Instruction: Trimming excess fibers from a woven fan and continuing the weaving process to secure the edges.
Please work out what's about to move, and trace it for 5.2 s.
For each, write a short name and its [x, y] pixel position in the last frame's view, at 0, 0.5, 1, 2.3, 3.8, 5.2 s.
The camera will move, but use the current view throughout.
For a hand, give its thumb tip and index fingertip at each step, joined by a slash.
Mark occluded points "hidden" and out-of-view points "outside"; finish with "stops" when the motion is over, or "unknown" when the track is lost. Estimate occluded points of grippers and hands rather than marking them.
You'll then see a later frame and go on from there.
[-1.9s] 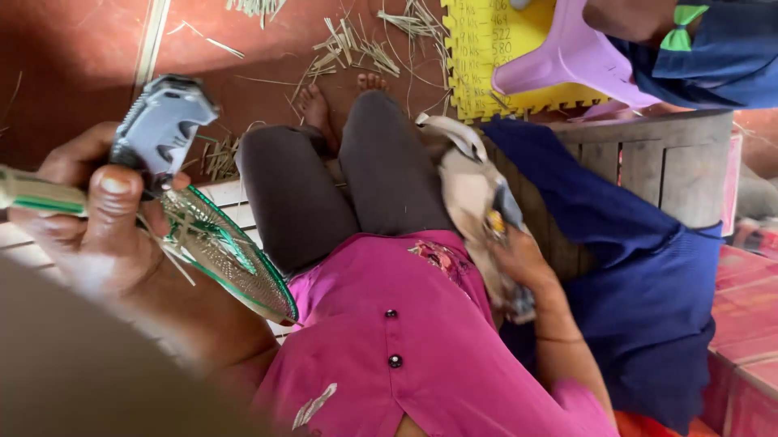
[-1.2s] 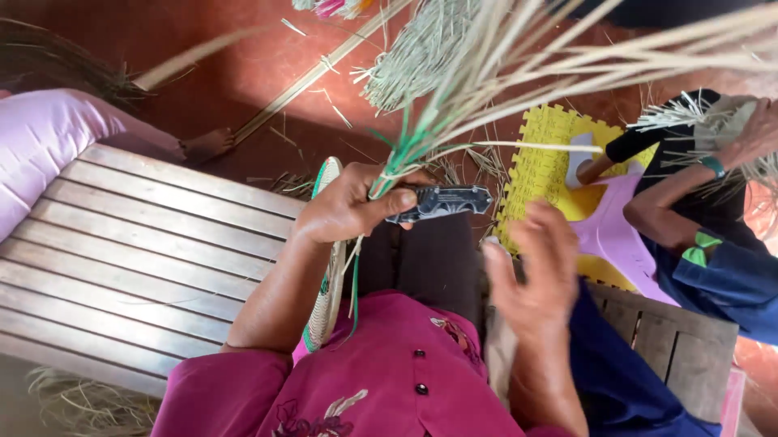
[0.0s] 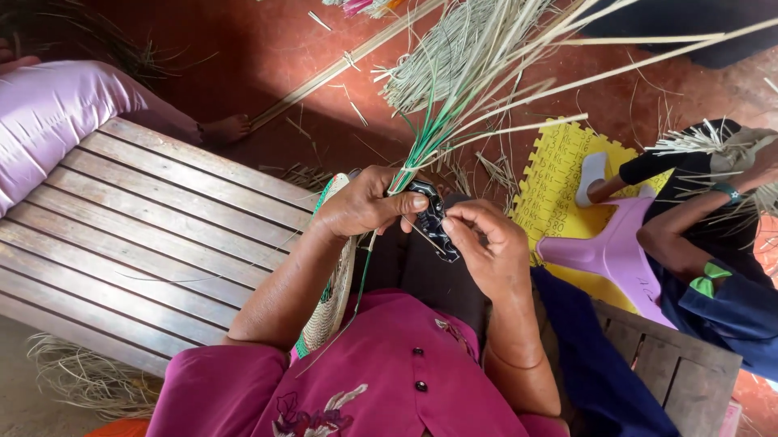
round green and cream woven fan: [331, 269] [334, 269] [333, 273] [333, 305] [358, 274] [357, 274]
black folding knife: [432, 222] [436, 227] [437, 230] [493, 258] [468, 232] [517, 246]
bundle of green and cream fiber ends: [456, 103] [471, 116] [466, 113] [597, 154] [435, 56] [500, 62]
left hand: [427, 201]/[432, 196] [436, 207]/[438, 204] [434, 201]/[430, 213] [473, 274]/[436, 282] [478, 195]/[470, 160] [395, 142]/[461, 207]
right hand: [447, 222]/[447, 215] [452, 222]/[451, 222] [443, 235]/[448, 220] [513, 250]/[516, 230] [486, 207]/[489, 196] [528, 234]/[528, 216]

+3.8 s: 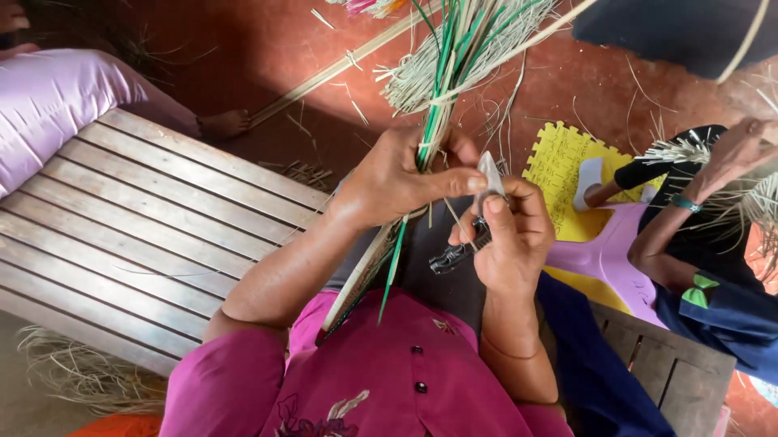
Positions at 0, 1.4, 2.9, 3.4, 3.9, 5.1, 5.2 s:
round green and cream woven fan: [371, 261] [368, 262] [390, 230] [404, 229] [400, 107] [326, 161] [319, 175]
black folding knife: [477, 225] [521, 240] [520, 237] [525, 232] [534, 239] [493, 234] [487, 231]
bundle of green and cream fiber ends: [456, 49] [517, 57] [534, 57] [619, 67] [595, 370] [621, 291] [619, 261]
left hand: [492, 186]/[484, 152] [411, 132]/[472, 199] [441, 177]/[451, 180] [475, 196]/[464, 189] [505, 242]/[512, 222] [488, 252]/[478, 229] [486, 242]/[467, 226]
right hand: [495, 200]/[498, 189] [532, 229]/[533, 212] [526, 224]/[538, 192] [534, 214]/[544, 182] [537, 242]/[534, 225] [494, 244]/[502, 212] [481, 246]/[498, 203]

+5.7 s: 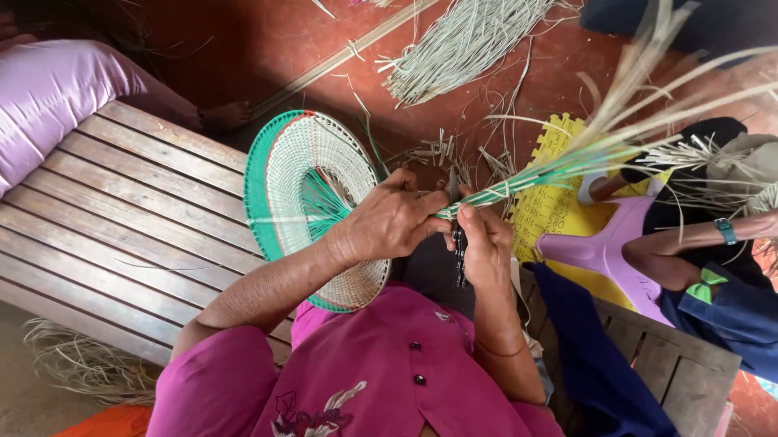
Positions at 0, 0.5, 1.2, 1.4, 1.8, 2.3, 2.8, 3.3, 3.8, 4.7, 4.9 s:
round green and cream woven fan: [316, 200] [325, 190] [300, 153] [301, 157] [304, 198] [286, 172] [291, 177] [288, 173] [288, 182] [256, 173] [239, 180]
black folding knife: [457, 227] [452, 233] [444, 234] [443, 230] [440, 212] [440, 225] [436, 220] [439, 236] [435, 237] [471, 229] [466, 180]
bundle of green and cream fiber ends: [565, 164] [535, 156] [489, 130] [497, 137] [541, 170] [510, 140] [515, 146] [485, 127] [475, 136] [493, 162] [495, 116]
left hand: [450, 229]/[441, 210] [450, 227]/[436, 209] [437, 210]/[425, 189] [435, 214]/[421, 194] [436, 221]/[425, 215] [432, 215]/[421, 193] [434, 222]/[427, 197] [431, 226]/[421, 203] [427, 233]/[419, 211] [157, 169]/[156, 158] [141, 184]/[108, 187]
right hand: [469, 215]/[465, 193] [457, 208]/[445, 193] [442, 187]/[431, 201] [441, 189]/[434, 203] [443, 201]/[435, 197] [442, 195]/[433, 207] [438, 194]/[428, 186] [436, 202]/[423, 208] [432, 207]/[421, 204] [475, 216]/[475, 241] [468, 171]/[474, 188]

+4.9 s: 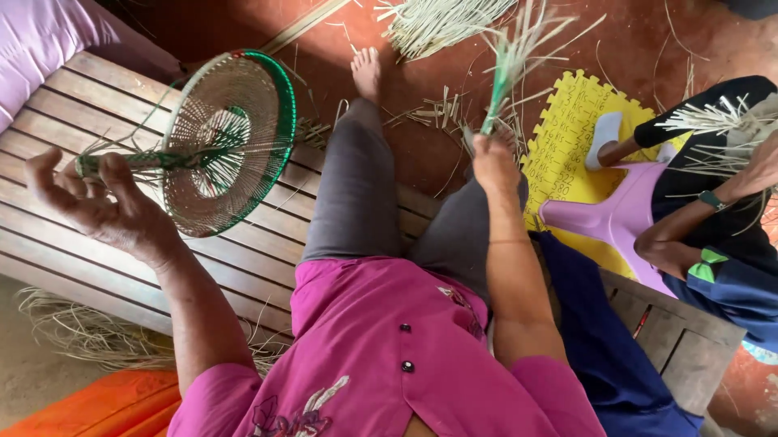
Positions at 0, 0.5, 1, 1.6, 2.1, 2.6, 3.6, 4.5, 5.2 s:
round green and cream woven fan: [221, 146] [262, 132] [268, 138] [276, 146] [322, 143] [315, 148] [285, 186] [306, 191] [306, 184]
black folding knife: [473, 146] [497, 230] [502, 282] [536, 237] [495, 253] hidden hidden hidden hidden
bundle of green and cream fiber ends: [504, 73] [442, 111] stops
left hand: [107, 152]/[68, 155] [140, 171]/[136, 173] unknown
right hand: [476, 136]/[481, 155] [499, 231]/[492, 228] [506, 287]/[509, 280] [532, 239]/[529, 239] [502, 241]/[501, 247] [490, 278]/[502, 269] [328, 164]/[334, 121] [338, 176]/[365, 124] [332, 181]/[343, 163]

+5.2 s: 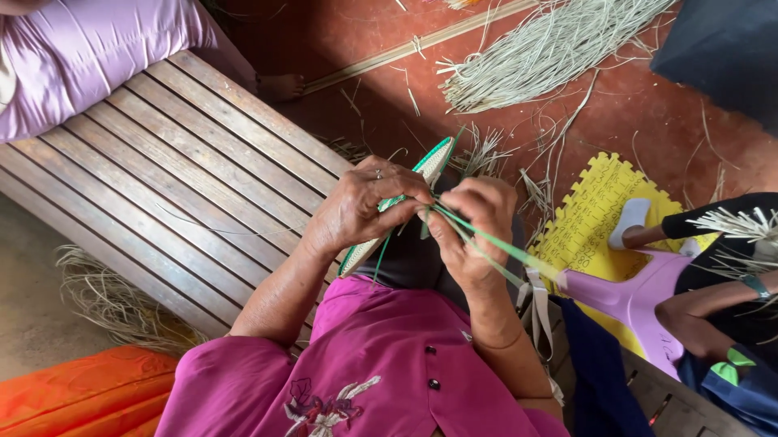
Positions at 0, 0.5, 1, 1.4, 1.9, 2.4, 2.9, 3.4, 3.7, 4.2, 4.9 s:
round green and cream woven fan: [399, 206] [399, 197] [402, 196] [399, 192] [407, 176] [415, 181] [418, 188] [424, 194] [426, 195] stops
left hand: [426, 208]/[432, 200] [410, 210]/[412, 197] [401, 198]/[402, 193] [403, 204]/[406, 197] [391, 204]/[393, 198] [393, 208]/[393, 208] [404, 213]/[399, 210] [408, 218]/[407, 214] [411, 219]/[410, 215] [406, 229]/[403, 227] [401, 220]/[399, 221]
right hand: [422, 208]/[438, 195] [406, 221]/[400, 224] [420, 221]/[422, 216] [411, 215]/[402, 214] [406, 245]/[395, 245] [425, 232]/[415, 233] [407, 231]/[404, 233] [415, 239]/[414, 238] [426, 242]/[419, 238] [424, 260]/[407, 249] [433, 233]/[432, 224]

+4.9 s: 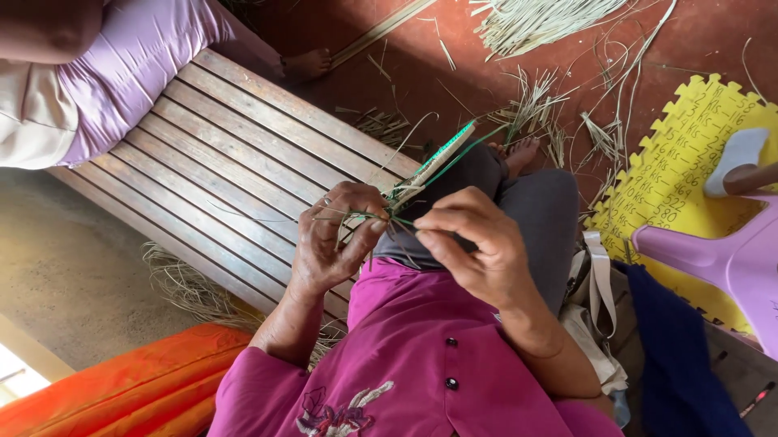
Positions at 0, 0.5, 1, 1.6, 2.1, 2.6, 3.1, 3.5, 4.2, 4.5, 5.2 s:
round green and cream woven fan: [413, 185] [409, 189] [395, 199] [394, 199] [393, 193] [391, 196] [394, 200] [398, 203] [403, 197] [397, 194] [408, 194]
left hand: [383, 219]/[383, 218] [393, 208]/[395, 216] [426, 179]/[420, 194] [419, 197]/[425, 174] [420, 183]/[426, 174] [423, 181]/[429, 174] [427, 186]/[432, 180] [427, 203]/[429, 195] [412, 192]/[416, 185] [400, 192]/[416, 195] [411, 218]/[408, 186]
right hand: [419, 231]/[415, 222] [419, 223]/[416, 215] [431, 205]/[423, 202] [436, 193]/[430, 183] [427, 186]/[440, 174] [428, 200]/[413, 197] [430, 209]/[410, 211] [426, 178]/[422, 159] [415, 235]/[404, 227] [417, 219]/[405, 218] [414, 194]/[406, 190]

